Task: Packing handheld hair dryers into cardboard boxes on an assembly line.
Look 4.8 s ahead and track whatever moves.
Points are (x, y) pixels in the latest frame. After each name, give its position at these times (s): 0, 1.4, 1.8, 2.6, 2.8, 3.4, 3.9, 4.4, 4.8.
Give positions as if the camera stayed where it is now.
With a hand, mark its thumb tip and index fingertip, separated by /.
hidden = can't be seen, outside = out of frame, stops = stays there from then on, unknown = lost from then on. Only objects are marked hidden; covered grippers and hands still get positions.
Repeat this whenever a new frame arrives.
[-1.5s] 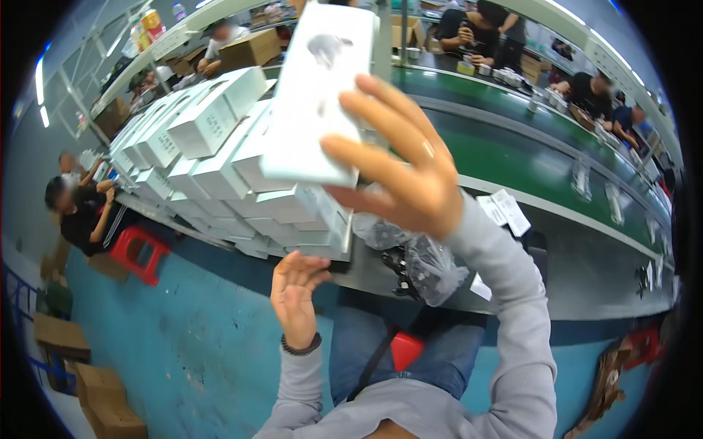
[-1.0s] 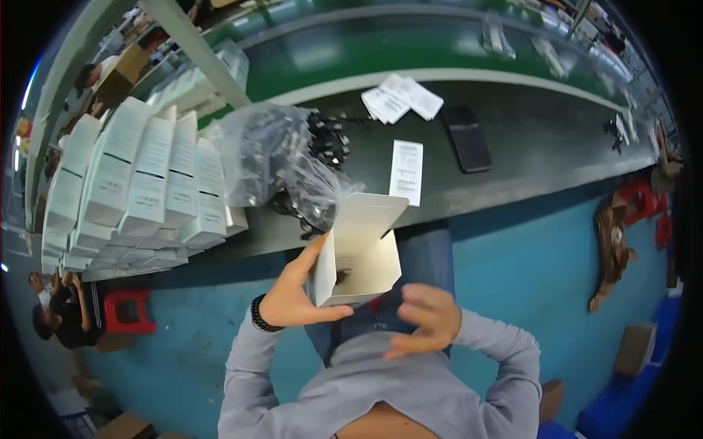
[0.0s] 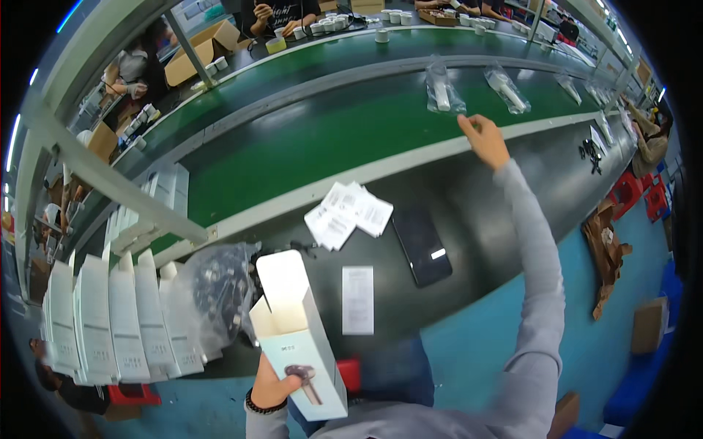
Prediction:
pale blue hair dryer box: (299, 351) (323, 398) (347, 389) (350, 393) (351, 395) (350, 387) (352, 394) (356, 409) (360, 411)
white hair dryer in clear bag: (442, 88) (449, 285) (488, 339) hidden hidden (370, 376) (354, 378) hidden hidden
left hand: (297, 379)/(291, 337) (325, 431)/(318, 380) (343, 437)/(324, 376) (351, 427)/(341, 377) (355, 424)/(344, 377) (362, 419)/(345, 373) (362, 421)/(328, 376) (354, 412)/(348, 398) (356, 408)/(348, 395)
right hand: (459, 120)/(466, 126) (466, 283)/(475, 293) (553, 342)/(545, 344) (367, 386)/(371, 379) (364, 382)/(364, 376) (366, 384)/(357, 377) (382, 388)/(378, 362) (372, 407)/(360, 394) (364, 386)/(358, 373)

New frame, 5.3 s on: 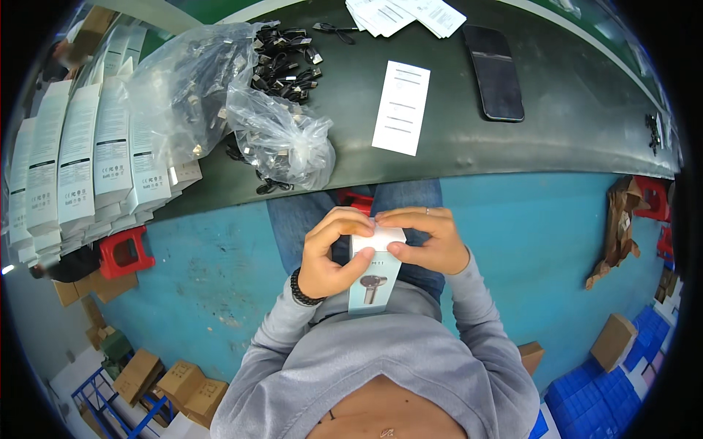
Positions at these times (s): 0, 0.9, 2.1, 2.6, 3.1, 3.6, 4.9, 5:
pale blue hair dryer box: (375, 271) (372, 272) (577, 84) stops
pale blue hair dryer box: hidden hidden (46, 156) (46, 156) (46, 156) (46, 156) (24, 155) hidden
white hair dryer in clear bag: hidden hidden hidden outside hidden (102, 422) (334, 305) (342, 323)
left hand: (371, 251)/(368, 234) (365, 262)/(361, 257) (300, 236)/(295, 196) (276, 202)/(283, 194) (285, 206)/(291, 190) (381, 249)/(326, 119) unknown
right hand: (390, 247)/(386, 225) (390, 270)/(382, 250) (583, 81)/(595, 61) outside unknown

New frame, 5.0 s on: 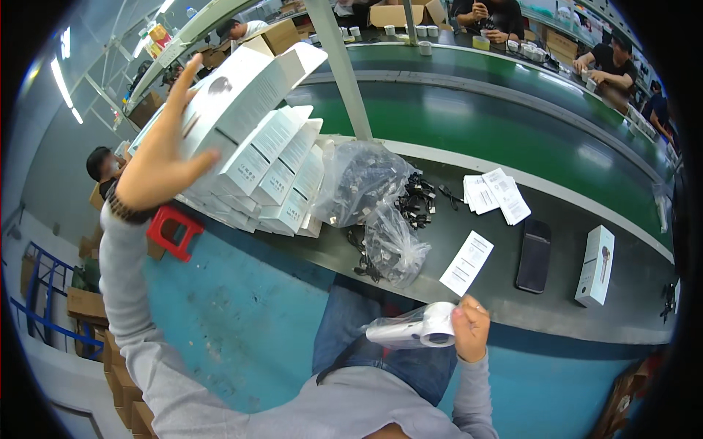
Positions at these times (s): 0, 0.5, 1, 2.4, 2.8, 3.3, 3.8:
pale blue hair dryer box: (236, 104) (374, 363) (346, 367) (392, 339) (404, 341) (397, 337) (380, 344)
white hair dryer in clear bag: (415, 327) (448, 367) (474, 393) hidden hidden hidden hidden
left hand: (209, 144)/(197, 54) (343, 383)/(359, 349) (329, 380)/(350, 340) (372, 369)/(380, 322) (378, 370)/(389, 324) (391, 368)/(395, 323) (381, 338)/(385, 334)
right hand: (455, 311)/(458, 325) (481, 356)/(485, 368) (525, 386)/(518, 399) (415, 337)/(416, 322) (440, 336)/(436, 324) (424, 339)/(426, 321) (403, 336)/(406, 317)

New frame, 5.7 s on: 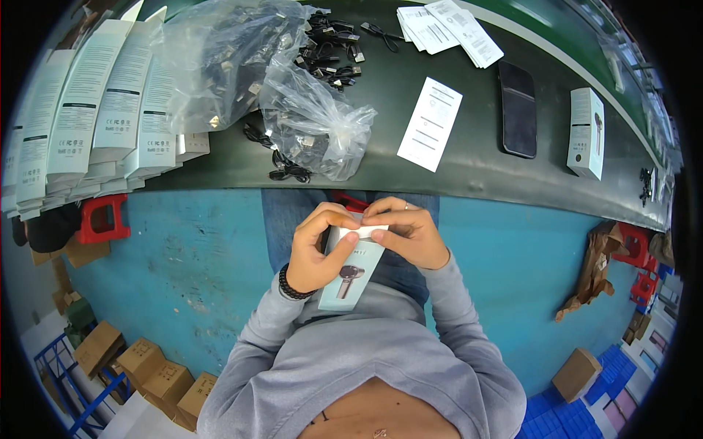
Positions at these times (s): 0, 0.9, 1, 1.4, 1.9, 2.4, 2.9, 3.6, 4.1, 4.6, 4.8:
pale blue hair dryer box: (351, 267) (347, 270) (347, 271) (354, 268) (537, 217) (598, 140) (609, 149) stops
pale blue hair dryer box: (82, 104) (82, 104) (82, 104) (82, 104) (82, 104) (82, 104) (82, 104) (82, 104) (82, 104) (78, 107) (51, 170)
white hair dryer in clear bag: hidden hidden hidden (610, 53) (610, 53) (610, 53) (610, 53) (610, 53) (610, 53) (583, 32) (585, 45)
left hand: (353, 237)/(353, 228) (348, 247)/(347, 244) (348, 250)/(345, 245) (355, 259)/(344, 252) (512, 244)/(519, 190) (346, 230)/(351, 215) (325, 224)/(330, 208) (302, 230)/(307, 215) (93, 136)/(57, 104) (80, 160)/(39, 136) (81, 224)/(20, 187)
right hand: (374, 239)/(364, 225) (370, 257)/(364, 237) (369, 259)/(363, 238) (368, 270)/(364, 247) (530, 256)/(562, 225) (604, 150)/(607, 141) (564, 179)/(593, 144) (583, 160)/(600, 151) (590, 159)/(608, 151) (582, 30)/(596, 31) (567, 13)/(584, 6)

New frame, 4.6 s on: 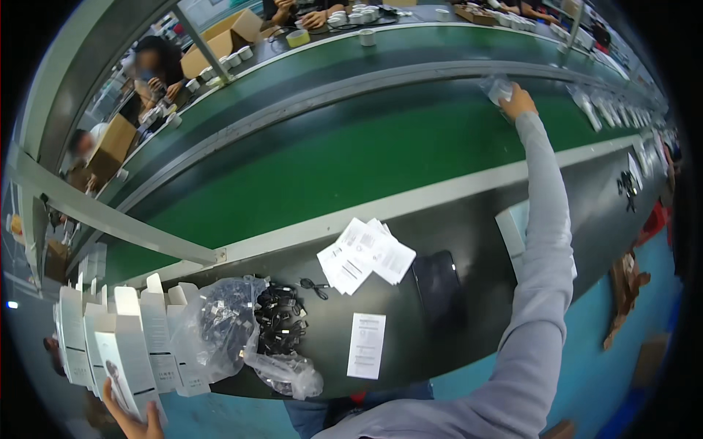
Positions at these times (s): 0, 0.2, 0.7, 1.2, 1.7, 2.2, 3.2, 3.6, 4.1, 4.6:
pale blue hair dryer box: (130, 368) (133, 408) (208, 392) outside (323, 437) (333, 415) (343, 413) (349, 412) (357, 417) (350, 419)
white hair dryer in clear bag: (501, 95) (510, 106) (513, 107) (459, 97) (482, 406) (440, 419) (394, 412) (373, 412) (377, 414) (363, 420)
left hand: (151, 406)/(111, 384) outside/(111, 412) outside/(176, 410) outside/(302, 435) outside/(309, 428) (333, 438)/(316, 405) (346, 435)/(330, 399) outside/(335, 401) outside/(345, 405) outside/(340, 407)
right hand: (499, 98)/(511, 82) (480, 85)/(490, 58) (487, 88)/(485, 81) (511, 65)/(504, 54) (502, 405)/(521, 388) (485, 391)/(485, 401) (426, 390)/(428, 401) (398, 398)/(392, 404) (399, 396)/(396, 401) (379, 405)/(378, 409)

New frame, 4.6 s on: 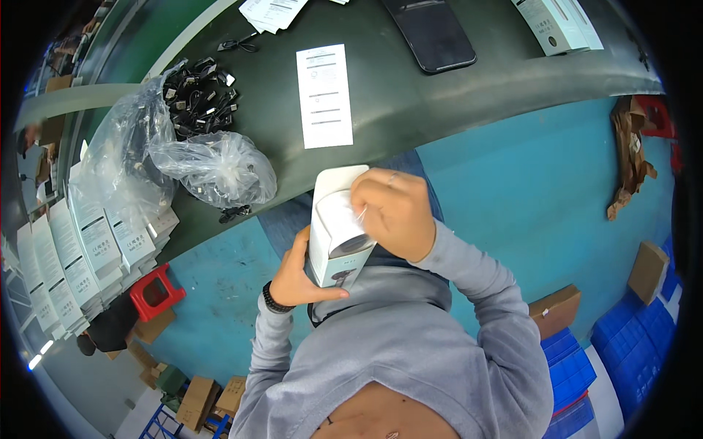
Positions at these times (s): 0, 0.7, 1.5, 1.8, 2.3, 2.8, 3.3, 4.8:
pale blue hair dryer box: (338, 239) (350, 239) (357, 252) (352, 257) (346, 258) (345, 263) (346, 259) (356, 259)
white hair dryer in clear bag: (344, 223) (370, 237) hidden hidden hidden hidden hidden hidden
left hand: (347, 295)/(323, 223) (354, 287)/(333, 224) (368, 279)/(349, 235) (353, 262)/(353, 243) (344, 244)/(331, 232) (337, 230)/(337, 215) (332, 217)/(341, 204) (361, 232)/(358, 223)
right hand: (369, 199)/(368, 205) (379, 225)/(354, 216) (378, 248)/(367, 218) (365, 250)/(358, 231) (359, 238)/(348, 222) (358, 234)/(345, 220) (361, 228)/(347, 215) (380, 239)/(367, 220)

